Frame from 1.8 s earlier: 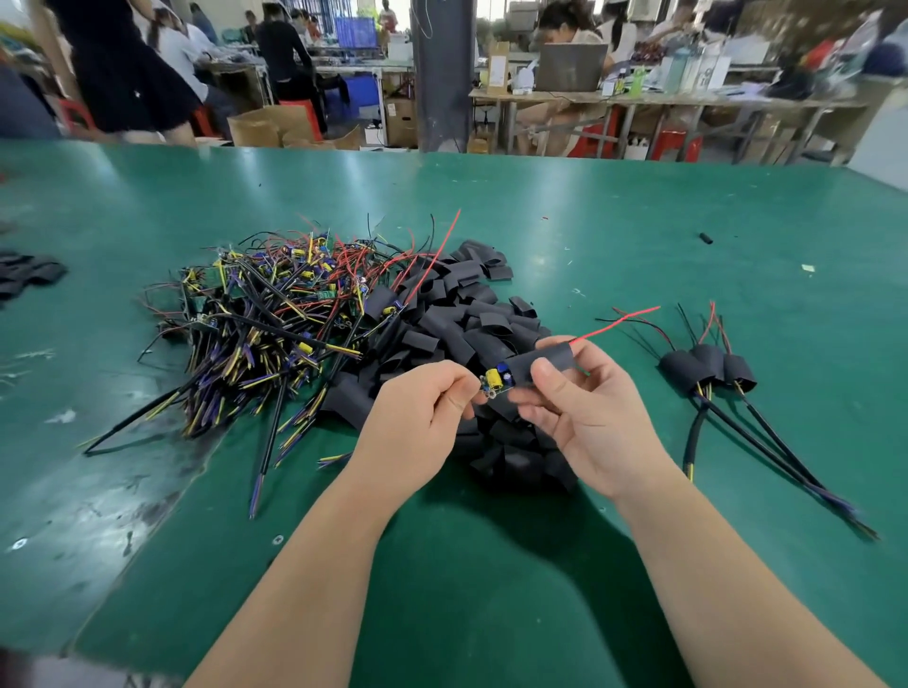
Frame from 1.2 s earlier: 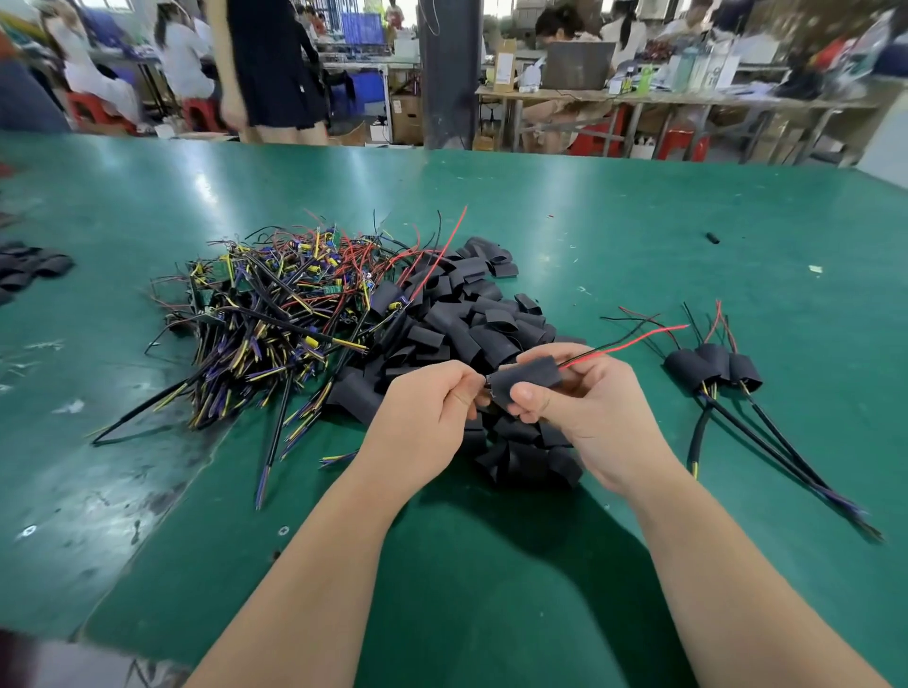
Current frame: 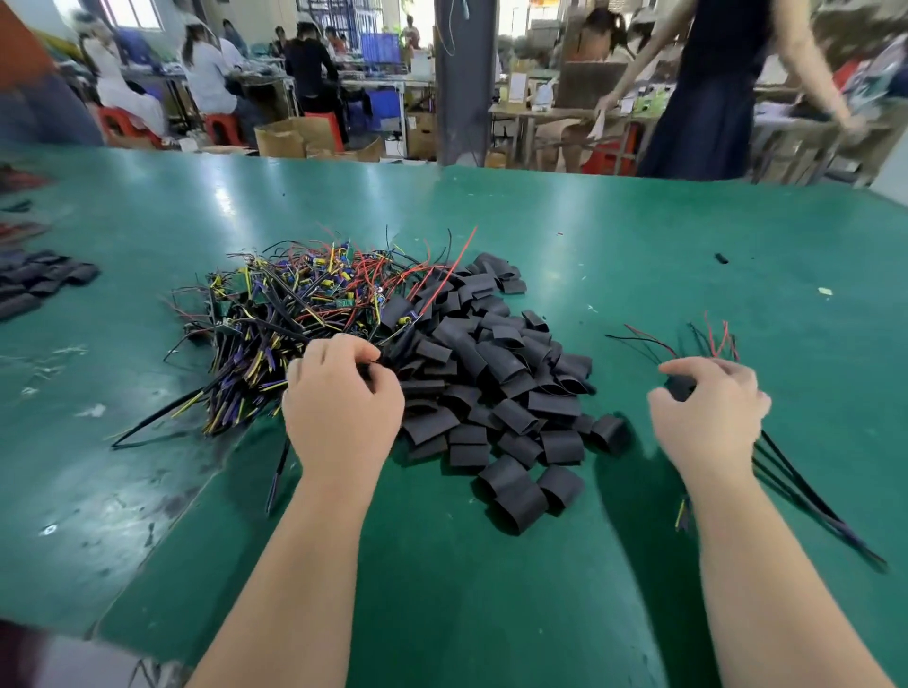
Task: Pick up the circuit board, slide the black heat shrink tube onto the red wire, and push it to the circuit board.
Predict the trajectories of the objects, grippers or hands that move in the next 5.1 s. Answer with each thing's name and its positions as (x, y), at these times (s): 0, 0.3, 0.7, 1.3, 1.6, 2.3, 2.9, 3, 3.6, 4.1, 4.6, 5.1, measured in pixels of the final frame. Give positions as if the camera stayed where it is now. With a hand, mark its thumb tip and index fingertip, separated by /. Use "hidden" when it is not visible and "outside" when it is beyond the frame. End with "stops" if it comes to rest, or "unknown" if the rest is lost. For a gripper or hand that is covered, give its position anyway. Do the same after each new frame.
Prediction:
circuit board with wires: (685, 386) (692, 386) (701, 386) (714, 387) stops
black heat shrink tube: (682, 384) (690, 384) (700, 383) (715, 382) stops
circuit board with wires: hidden hidden hidden hidden (493, 412) (535, 388) (540, 339) (539, 327) (537, 380) (464, 369) (457, 380) (451, 377)
left hand: (365, 368)/(370, 351) (366, 351)/(352, 318) (359, 405)/(359, 349) (404, 185)/(412, 151) (489, 175)/(513, 165) (531, 354)/(553, 390) (463, 311)/(468, 350) (494, 331)/(508, 383) (517, 386)/(528, 366) (457, 382)/(466, 391) (443, 383)/(450, 394) (430, 386)/(437, 389)
right hand: (666, 390)/(660, 367) (650, 390)/(644, 368) (643, 389)/(634, 369) (582, 384)/(567, 369) (493, 411)/(486, 351) (551, 374)/(569, 361) (561, 359)/(568, 341) (548, 368)/(547, 348) (557, 351)/(554, 363) (516, 407)/(527, 387) (492, 367)/(502, 358) (485, 370)/(498, 333)

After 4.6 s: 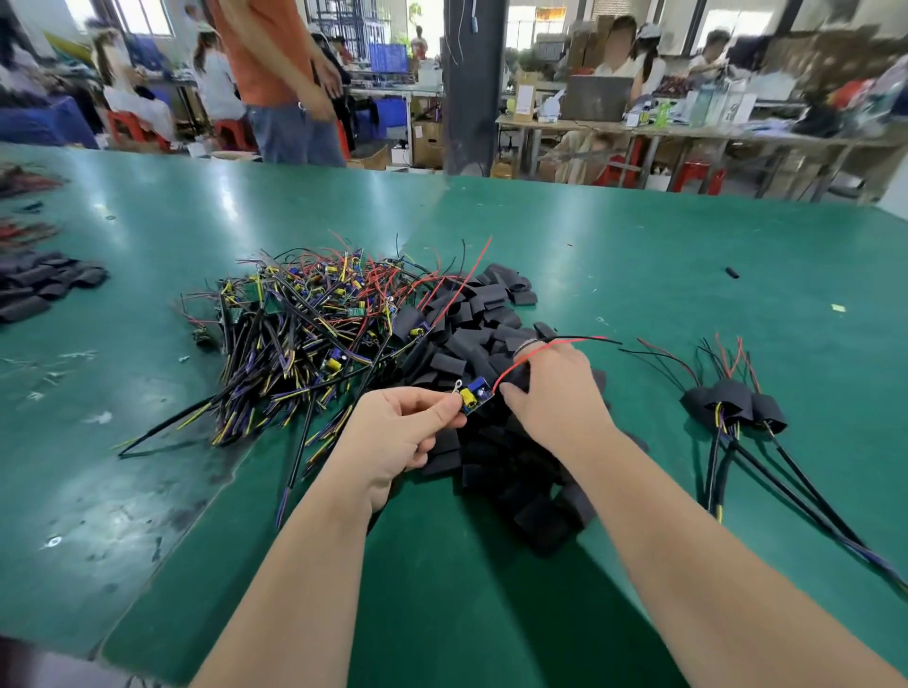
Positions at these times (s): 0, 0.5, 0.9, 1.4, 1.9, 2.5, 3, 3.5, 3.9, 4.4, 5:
circuit board with wires: (472, 394) (464, 391) (462, 385) (473, 393) (484, 404) (499, 413) (519, 403) (511, 417) (578, 372) (672, 409) (672, 409)
black heat shrink tube: hidden hidden (648, 358) (647, 351) (620, 358) (543, 403) (549, 401) (525, 412) (581, 366) (670, 406) (670, 406)
left hand: (458, 398)/(466, 409) (446, 401)/(453, 403) (444, 395)/(459, 400) (448, 402)/(464, 410) (463, 410)/(472, 419) (480, 415)/(490, 423) (495, 409)/(509, 401) (498, 426)/(488, 418) (512, 409)/(486, 391) (366, 376)/(362, 322) (340, 299)/(340, 332)
right hand: (505, 381)/(515, 371) (498, 383)/(512, 346) (656, 363)/(651, 357) (669, 346)/(646, 348) (617, 370)/(629, 342) (530, 427)/(544, 372) (548, 401)/(539, 389) (521, 420)/(520, 374) (575, 374)/(586, 363) (685, 393)/(685, 369) (631, 396)/(621, 380)

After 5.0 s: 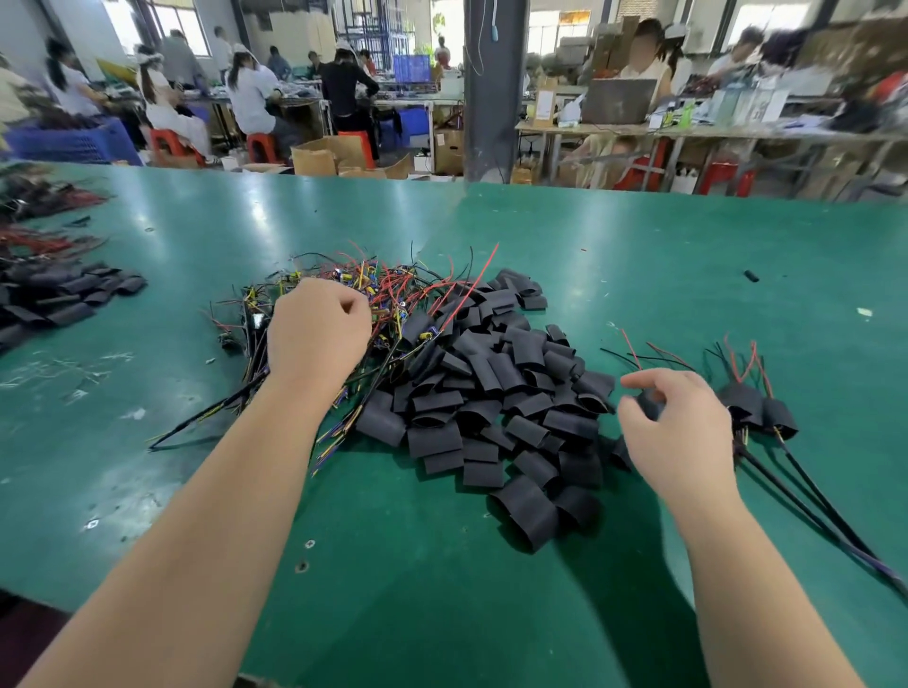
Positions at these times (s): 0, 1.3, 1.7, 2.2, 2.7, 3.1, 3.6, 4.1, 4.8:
circuit board with wires: hidden hidden hidden (463, 301) (563, 395) (604, 379) (621, 377) (612, 378) (575, 381)
circuit board with wires: hidden hidden (385, 345) (430, 302) (517, 382) (493, 373) hidden hidden hidden
left hand: (349, 303)/(349, 334) (354, 279)/(376, 295) (368, 391)/(380, 398) (388, 301)/(411, 323) (487, 367)/(514, 352) (487, 364)/(493, 375) (332, 291)/(296, 264) (416, 360)/(402, 369) (525, 367)/(548, 351)
right hand: (631, 398)/(621, 382) (582, 409)/(566, 405) (570, 425)/(551, 418) (561, 424)/(542, 415) (539, 409)/(526, 382) (574, 380)/(555, 372) (593, 378)/(575, 366) (610, 365)/(579, 362) (584, 367)/(586, 384)

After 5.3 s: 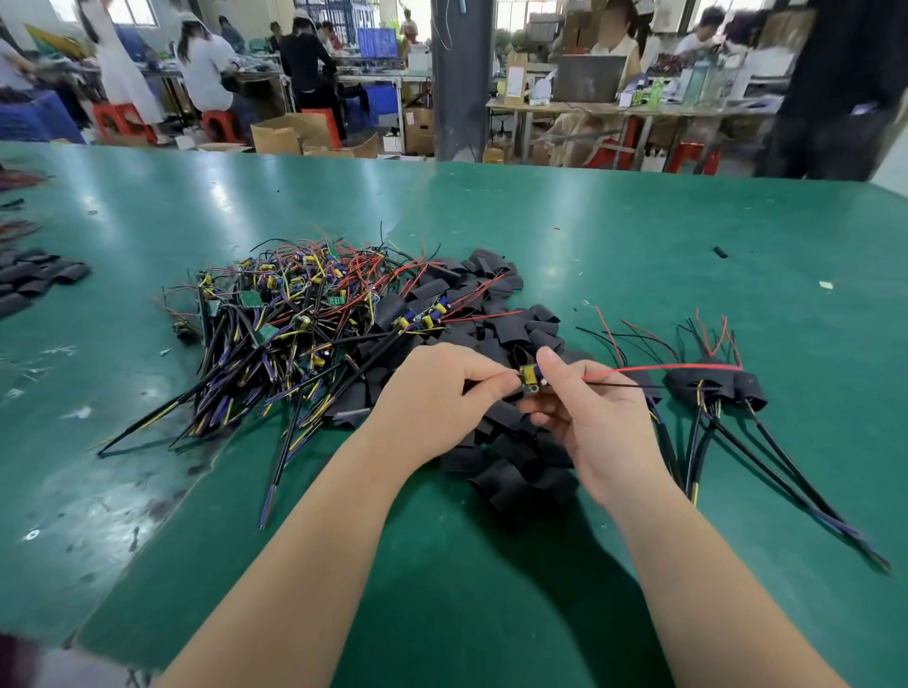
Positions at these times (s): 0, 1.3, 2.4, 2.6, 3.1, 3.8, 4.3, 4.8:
circuit board with wires: (532, 377) (426, 332) (464, 355) (468, 356) (485, 365) (483, 366) (482, 371) (478, 376)
black heat shrink tube: hidden hidden (655, 325) (648, 323) (534, 353) (527, 361) (511, 367) (501, 372)
left hand: (517, 370)/(522, 377) (412, 349)/(418, 346) (438, 362)/(443, 356) (440, 364)/(444, 357) (464, 371)/(465, 369) (461, 369)/(469, 374) (468, 363)/(473, 383) (468, 367)/(478, 380)
right hand: (540, 353)/(551, 384) (437, 382)/(464, 371) (687, 312)/(655, 321) (678, 307)/(640, 314) (538, 361)/(545, 330) (542, 360)/(538, 341) (531, 357)/(521, 351) (534, 350)/(512, 356)

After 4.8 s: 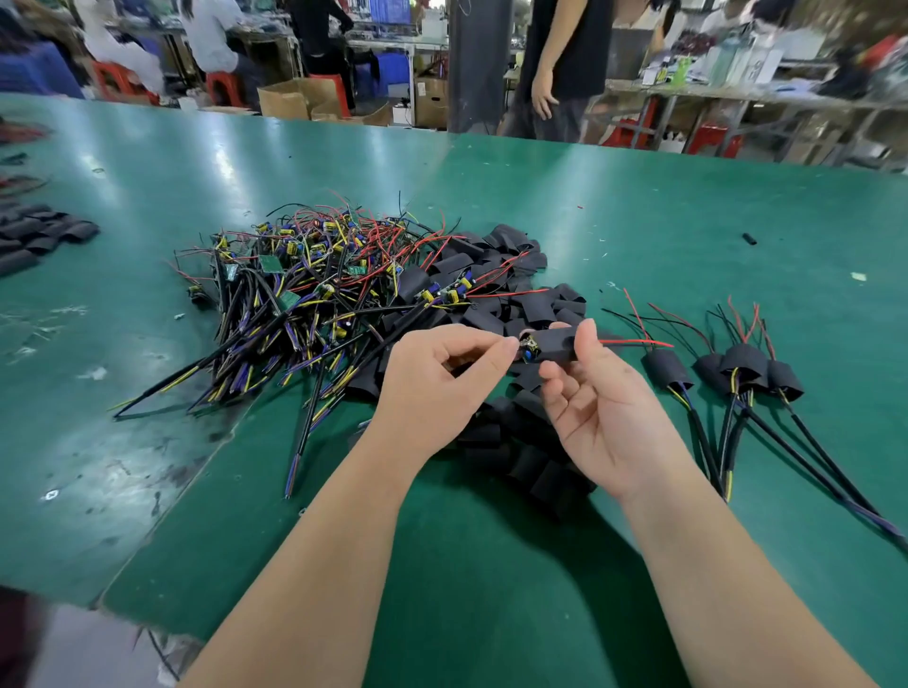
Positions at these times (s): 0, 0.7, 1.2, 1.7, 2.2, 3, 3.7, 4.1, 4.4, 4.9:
circuit board with wires: (532, 348) (726, 323) (718, 352) (711, 377) stops
black heat shrink tube: (556, 345) (727, 317) (719, 347) (711, 374) stops
circuit board with wires: (457, 291) (457, 291) (457, 291) (486, 252) (582, 344) (599, 349) (564, 356) (548, 353) (556, 355) (555, 367)
left hand: (506, 342)/(516, 355) (381, 330)/(381, 302) (412, 312)/(398, 306) (427, 241)/(429, 245) (524, 382)/(528, 382) (358, 277)/(318, 220) (540, 360)/(542, 352) (504, 351)/(505, 350) (521, 368)/(529, 354) (534, 379)/(530, 359)
right hand: (579, 326)/(552, 331) (730, 319)/(748, 305) (656, 362)/(645, 346) (587, 368)/(570, 354) (564, 333)/(535, 348) (563, 352)/(540, 347) (563, 330)/(539, 353) (517, 371)/(516, 364) (527, 363)/(526, 370) (552, 351)/(546, 370)

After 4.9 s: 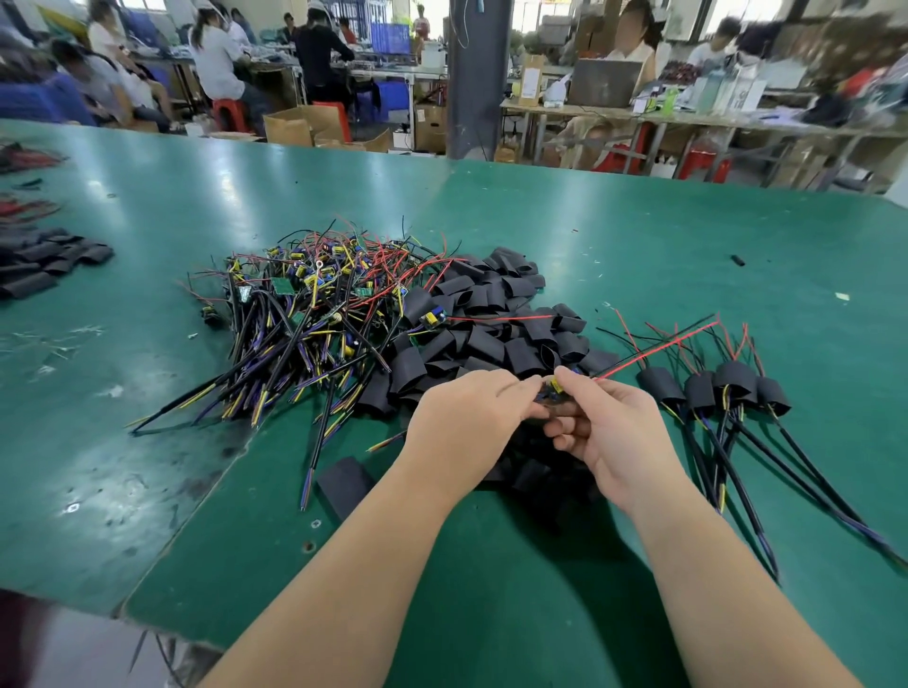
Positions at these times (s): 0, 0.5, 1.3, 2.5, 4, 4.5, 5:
circuit board with wires: (553, 384) (527, 361) (504, 346) (510, 362) (526, 377) (708, 342) hidden
black heat shrink tube: hidden hidden hidden (668, 331) (541, 373) (709, 336) (687, 373)
left hand: (533, 396)/(530, 378) (499, 356)/(490, 379) (471, 342)/(472, 351) (475, 356)/(473, 362) (506, 384)/(505, 357) (472, 343)/(464, 321) (449, 466)/(441, 403)
right hand: (551, 370)/(545, 388) (527, 340)/(510, 368) (506, 333)/(507, 311) (702, 322)/(670, 321) (528, 386)/(546, 345) (708, 349)/(728, 330) (653, 378)/(669, 342)

